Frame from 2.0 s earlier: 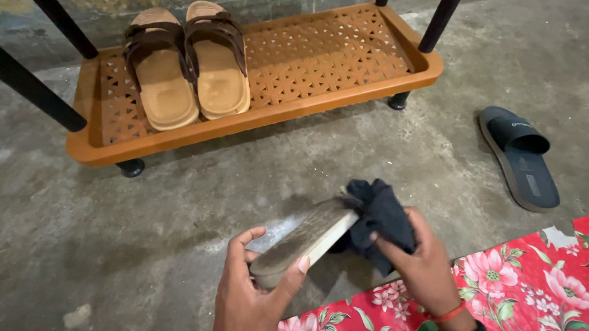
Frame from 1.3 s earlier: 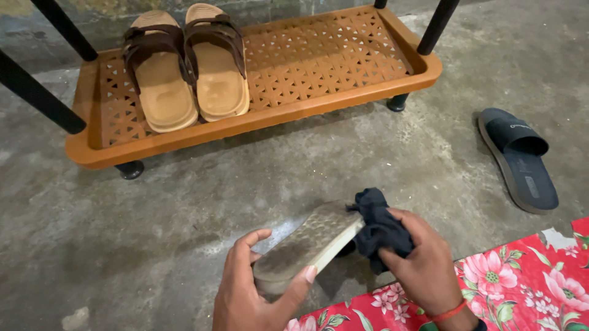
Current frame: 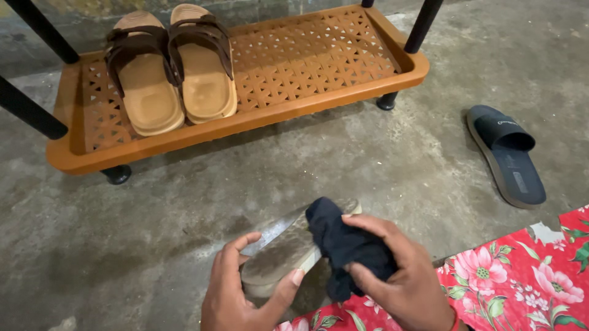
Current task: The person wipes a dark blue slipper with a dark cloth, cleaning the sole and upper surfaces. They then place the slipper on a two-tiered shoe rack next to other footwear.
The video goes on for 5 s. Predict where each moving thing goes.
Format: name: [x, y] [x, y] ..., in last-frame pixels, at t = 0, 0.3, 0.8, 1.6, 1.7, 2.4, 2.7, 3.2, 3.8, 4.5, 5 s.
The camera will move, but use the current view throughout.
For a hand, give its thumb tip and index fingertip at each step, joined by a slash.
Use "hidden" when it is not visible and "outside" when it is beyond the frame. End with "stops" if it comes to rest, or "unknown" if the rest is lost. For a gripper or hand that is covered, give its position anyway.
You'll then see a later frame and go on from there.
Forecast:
dark cloth: [348, 246] [369, 234] [370, 236] [369, 232] [369, 230] [369, 234] [366, 235] [359, 239] [355, 235] [357, 239] [380, 214]
left hand: [298, 271]/[256, 230] [300, 276]/[255, 232] [294, 271]/[254, 231] [283, 264]/[249, 231] [280, 264]/[249, 225] [303, 277]/[255, 224] [297, 269]/[252, 227] [290, 266]/[256, 232] [293, 269]/[260, 235] [299, 277]/[265, 235] [301, 275]/[266, 234]
right hand: [359, 264]/[355, 226] [374, 240]/[373, 210] [375, 239]/[371, 216] [370, 239]/[368, 215] [367, 234]/[369, 211] [364, 235]/[370, 210] [360, 239]/[365, 214] [367, 251]/[358, 228] [361, 250]/[354, 218] [368, 239]/[359, 217] [382, 221]/[392, 198]

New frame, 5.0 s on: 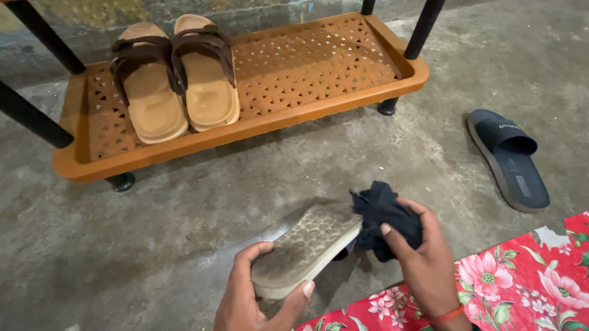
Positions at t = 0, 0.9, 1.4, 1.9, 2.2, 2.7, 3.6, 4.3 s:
dark blue slipper: [308, 246] [306, 247] [303, 247] [297, 249] [300, 249] [304, 245] [305, 246] [268, 231]
dark cloth: [385, 220] [369, 225] [372, 227] [349, 238] [363, 230] [376, 230] [362, 237] [324, 270]
left hand: [306, 282]/[270, 241] [303, 281]/[270, 248] [304, 278]/[268, 244] [286, 269]/[262, 250] [283, 266]/[261, 251] [289, 268]/[267, 247] [288, 276]/[276, 264] [248, 282]/[211, 237]
right hand: [386, 227]/[396, 204] [381, 230]/[373, 202] [365, 239]/[371, 201] [367, 270]/[352, 226] [370, 256]/[366, 215] [386, 248]/[377, 212] [379, 260]/[364, 223] [338, 306]/[330, 259]

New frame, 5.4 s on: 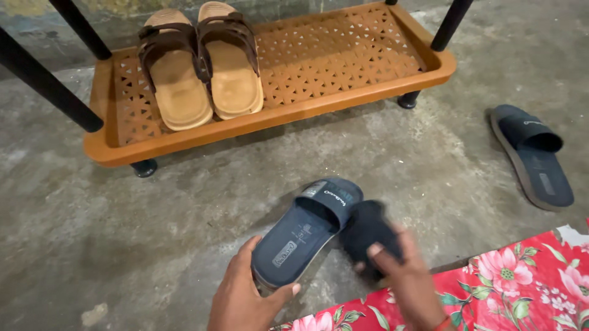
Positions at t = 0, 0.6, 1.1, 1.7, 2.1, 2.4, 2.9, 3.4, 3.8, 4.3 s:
dark cloth: [370, 237] [342, 271] [351, 248] [347, 249] [368, 238] [357, 242] [371, 234] [385, 232] [362, 246] [358, 248]
left hand: [298, 284]/[254, 229] [279, 266]/[259, 225] [280, 266]/[262, 229] [284, 269]/[265, 232] [283, 269]/[264, 230] [284, 270]/[265, 230] [302, 283]/[250, 224] [308, 280]/[261, 219] [314, 275]/[260, 215] [312, 274]/[266, 219]
right hand: [372, 247]/[374, 222] [356, 278]/[348, 248] [369, 257]/[362, 230] [365, 261]/[363, 230] [386, 247]/[386, 225] [376, 253]/[372, 230] [384, 248]/[390, 217] [400, 248]/[403, 215] [366, 272]/[367, 234] [365, 277]/[365, 238]

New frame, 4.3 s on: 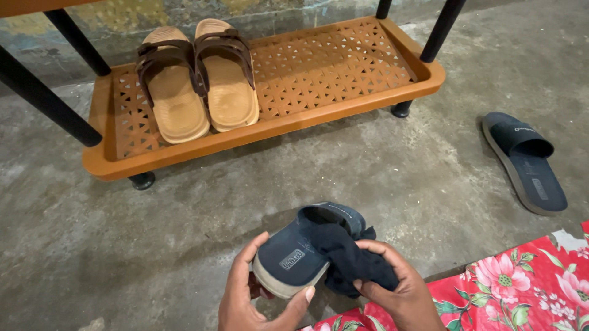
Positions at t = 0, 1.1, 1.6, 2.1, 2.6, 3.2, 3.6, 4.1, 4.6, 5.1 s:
dark cloth: [352, 259] [369, 250] [366, 251] [365, 251] [381, 240] [370, 248] [385, 239] [346, 274] [339, 285] [340, 284]
left hand: [306, 287]/[260, 233] [313, 291]/[269, 231] [311, 293]/[270, 233] [312, 293]/[270, 235] [307, 289]/[262, 238] [310, 285]/[262, 237] [308, 284]/[260, 237] [304, 283]/[256, 237] [296, 277]/[247, 231] [294, 280]/[250, 228]
right hand: [360, 288]/[359, 249] [377, 256]/[379, 233] [370, 262]/[370, 237] [369, 262]/[370, 237] [386, 252]/[388, 227] [375, 262]/[374, 233] [396, 245]/[402, 218] [362, 289]/[351, 258] [363, 301]/[348, 267] [362, 299]/[346, 263]

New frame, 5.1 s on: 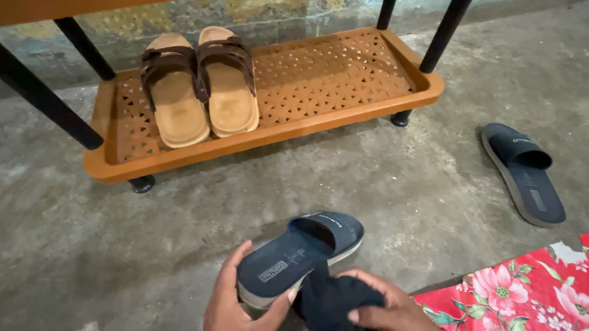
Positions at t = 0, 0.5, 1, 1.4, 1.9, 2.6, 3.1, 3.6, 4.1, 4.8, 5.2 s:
dark blue slipper: [299, 256] [298, 257] [297, 258] [299, 258] [298, 258] [300, 262] [288, 263] [293, 264] [295, 264] [291, 266] [296, 266]
dark cloth: [336, 296] [370, 262] [368, 266] [368, 266] [367, 266] [364, 265] [368, 259] [341, 267] [344, 263] [343, 265] [356, 254]
left hand: [289, 291]/[246, 237] [288, 295]/[246, 240] [285, 301]/[242, 241] [285, 303]/[243, 238] [284, 302]/[245, 241] [291, 305]/[253, 242] [296, 298]/[241, 237] [306, 300]/[251, 241] [312, 300]/[259, 240] [307, 303]/[258, 240] [311, 306]/[261, 244]
right hand: [358, 312]/[342, 274] [379, 264]/[374, 246] [376, 266]/[370, 251] [376, 266]/[370, 251] [375, 266]/[369, 252] [365, 272]/[364, 244] [374, 264]/[375, 239] [348, 305]/[344, 265] [354, 294]/[355, 253] [354, 296]/[353, 255] [370, 275]/[375, 236]

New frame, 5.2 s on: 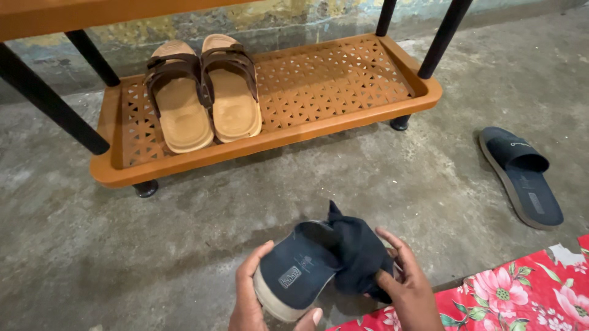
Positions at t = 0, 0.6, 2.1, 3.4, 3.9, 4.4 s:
dark cloth: [360, 254] [349, 275] [365, 265] [366, 256] [359, 262] [377, 253]
right hand: [374, 274]/[379, 236] [373, 293]/[365, 261] [369, 283]/[370, 252] [366, 275]/[370, 245] [367, 288]/[364, 257] [374, 270]/[386, 242]

